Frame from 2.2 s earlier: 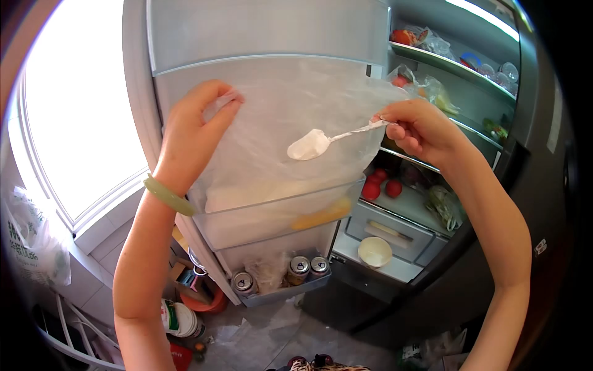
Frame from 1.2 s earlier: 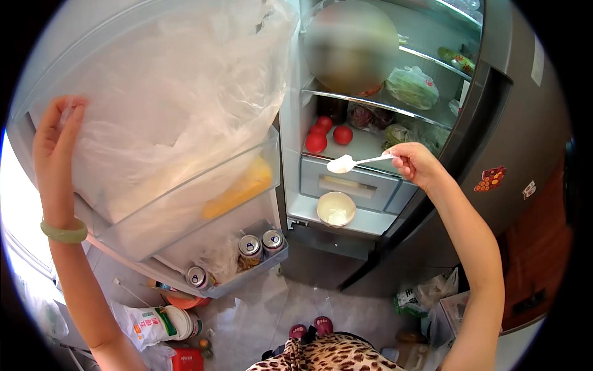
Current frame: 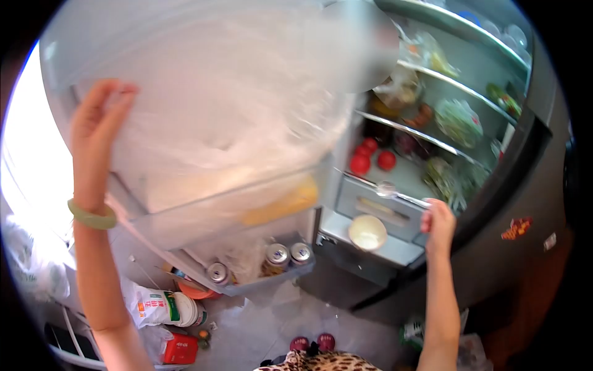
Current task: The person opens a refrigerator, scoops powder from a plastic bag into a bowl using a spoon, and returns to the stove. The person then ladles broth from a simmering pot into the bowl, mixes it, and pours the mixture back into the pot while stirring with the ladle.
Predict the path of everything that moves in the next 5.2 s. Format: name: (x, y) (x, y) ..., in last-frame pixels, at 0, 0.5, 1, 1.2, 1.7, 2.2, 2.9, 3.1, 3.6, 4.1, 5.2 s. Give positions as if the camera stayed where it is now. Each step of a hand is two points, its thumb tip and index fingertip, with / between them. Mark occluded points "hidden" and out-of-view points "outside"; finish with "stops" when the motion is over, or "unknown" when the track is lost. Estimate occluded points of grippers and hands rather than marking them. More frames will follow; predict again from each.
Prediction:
small metal spoon: (401, 196) (231, 80) (207, 138) (221, 118) (252, 102) (331, 88) (389, 224) (379, 233) (383, 226) (383, 226) (353, 89)
clear plastic bag of white powder: (227, 139) (216, 137) (202, 155) (207, 155) (223, 149) (231, 139) (214, 152) (213, 148) (255, 134) (259, 141) (243, 146)
left hand: (127, 97)/(127, 91) (106, 107)/(111, 102) (102, 118)/(107, 110) (102, 120)/(106, 108) (115, 109)/(121, 97) (126, 98)/(128, 91) (139, 105)/(132, 86) (138, 109)/(132, 87) (230, 211)/(192, 60) (210, 159)/(221, 159) (141, 176)/(154, 138)
right hand: (435, 202)/(427, 202) (344, 18)/(320, 38) (207, 123)/(208, 137) (229, 96)/(225, 110) (303, 63)/(295, 76) (406, 65)/(394, 72) (415, 220)/(408, 221) (391, 232)/(388, 230) (399, 226)/(394, 225) (403, 227)/(397, 228) (478, 97)/(449, 86)

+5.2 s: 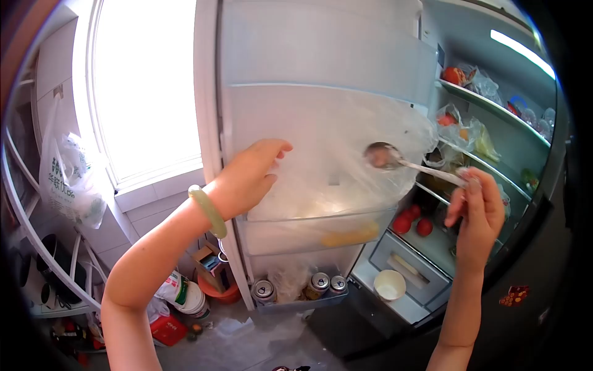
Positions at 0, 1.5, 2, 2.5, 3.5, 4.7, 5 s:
clear plastic bag of white powder: (329, 181) (337, 182) (306, 206) (322, 211) (322, 211) hidden hidden
cream bowl with flower pattern: (389, 285) (389, 285) (389, 285) (389, 285) outside hidden hidden
gray refrigerator door: (320, 144) (320, 144) (320, 144) (302, 189) (303, 208) hidden hidden
left hand: (268, 174)/(286, 153) (307, 240)/(325, 209) (184, 205)/(179, 180) (205, 217)/(201, 204) (233, 258)/(239, 251) unknown
right hand: (475, 179)/(462, 172) (410, 175)/(425, 139) (355, 196)/(344, 180) (397, 295)/(392, 299) outside unknown

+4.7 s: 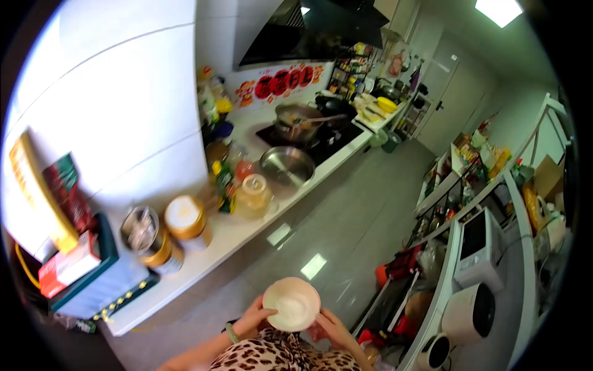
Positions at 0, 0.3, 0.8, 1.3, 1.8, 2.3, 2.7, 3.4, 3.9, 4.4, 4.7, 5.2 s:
cream bowl with flower pattern: (291, 304) (354, 249) (385, 180) (401, 142) (409, 118) (407, 106) (397, 95) (385, 91) (385, 92) (386, 93) (388, 94) (399, 98)
black faucet handle: hidden hidden hidden hidden hidden hidden (396, 74) (382, 75) (381, 76) (379, 78) (377, 80) hidden
left hand: (276, 310)/(276, 295) (348, 241)/(344, 237) (388, 174)/(382, 171) (403, 135)/(397, 135) (412, 113)/(410, 115) (411, 101)/(406, 101) (401, 92)/(397, 92) (389, 88)/(384, 89) (389, 89)/(384, 90) (390, 89)/(385, 91) (392, 91)/(387, 92) (406, 96)/(400, 98)
right hand: (317, 315)/(310, 315) (404, 279)/(400, 278) (425, 187)/(422, 186) (426, 186)/(426, 187) (432, 184)/(432, 187) (424, 114)/(423, 114) (421, 113)/(421, 115) (377, 80)/(378, 83) (376, 79)/(377, 81) (377, 81)/(377, 83) (379, 83)/(379, 86) (395, 90)/(394, 91)

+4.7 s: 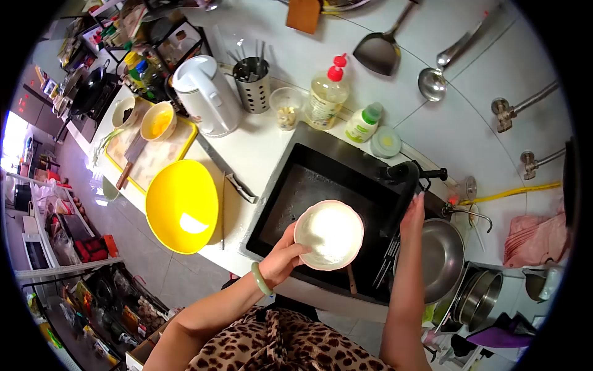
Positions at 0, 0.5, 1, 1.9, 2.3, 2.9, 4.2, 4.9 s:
cream bowl with flower pattern: (328, 236) (128, 251) (61, 244) (32, 214) (30, 188) (36, 142) (51, 113) (46, 114)
long steel ladle: (69, 91) (69, 91) (69, 91) (69, 91) (69, 92) (74, 79) (59, 119) (55, 112)
left hand: (310, 248)/(310, 220) (116, 263)/(123, 231) (59, 257)/(61, 245) (30, 221)/(32, 217) (28, 195)/(30, 191) (33, 149)/(37, 143) (48, 117)/(53, 114) (42, 118)/(49, 115)
right hand: (421, 191)/(410, 194) (273, 255)/(268, 252) (58, 179)/(60, 191) (42, 149)/(43, 146) (51, 109)/(55, 105) (54, 92)/(57, 90) (42, 129)/(44, 129) (37, 125)/(39, 129)

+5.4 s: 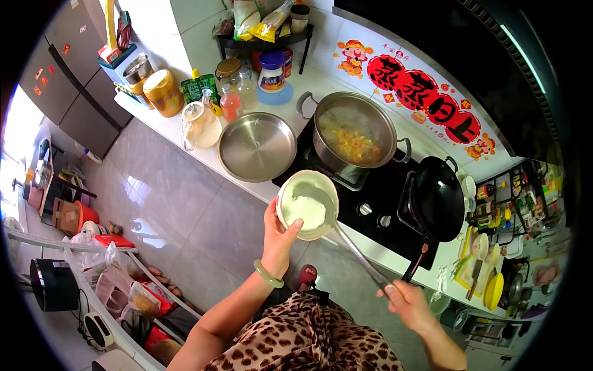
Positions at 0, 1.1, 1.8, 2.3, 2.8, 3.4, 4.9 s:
cream bowl with flower pattern: (308, 205) (318, 207) (312, 217) (298, 216) (307, 213) (310, 201) (304, 221)
long steel ladle: (343, 236) (359, 232) (361, 231) (332, 244) (345, 234) (348, 231) (330, 250)
left hand: (300, 220)/(281, 198) (295, 214)/(298, 199) (283, 216)/(289, 199) (287, 224)/(274, 207) (283, 218)/(287, 203) (283, 206)/(283, 186) (284, 225)/(281, 212)
right hand: (385, 291)/(383, 294) (394, 293)/(400, 288) (416, 279)/(426, 275) (382, 284)/(376, 296) (391, 288)/(382, 300) (381, 292)/(386, 298) (381, 290)/(373, 305)

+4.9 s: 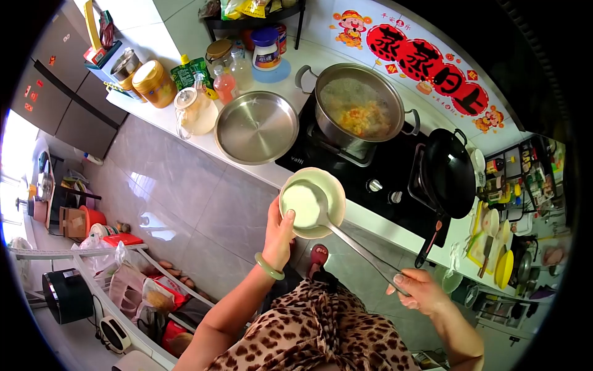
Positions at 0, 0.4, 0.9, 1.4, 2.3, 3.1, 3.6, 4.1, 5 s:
cream bowl with flower pattern: (312, 203) (315, 193) (317, 187) (316, 184) (301, 176) (329, 131) (362, 76) (364, 53) (377, 51)
long steel ladle: (342, 236) (370, 200) (349, 221) (375, 194) (357, 194) (373, 168) (438, 89) (450, 104) (401, 126)
left hand: (291, 210)/(287, 195) (283, 193)/(291, 174) (293, 191)/(292, 179) (284, 181)/(294, 166) (260, 152)/(290, 151) (304, 119)/(310, 120) (353, 55)/(347, 66) (361, 49)/(351, 22) (362, 71)/(381, 30)
right hand: (398, 276)/(389, 291) (428, 267)/(437, 270) (398, 270)/(393, 282) (422, 264)/(422, 271) (440, 254)/(439, 245) (427, 219)/(418, 236) (465, 155)/(468, 165) (466, 163)/(464, 170) (436, 153)/(438, 150)

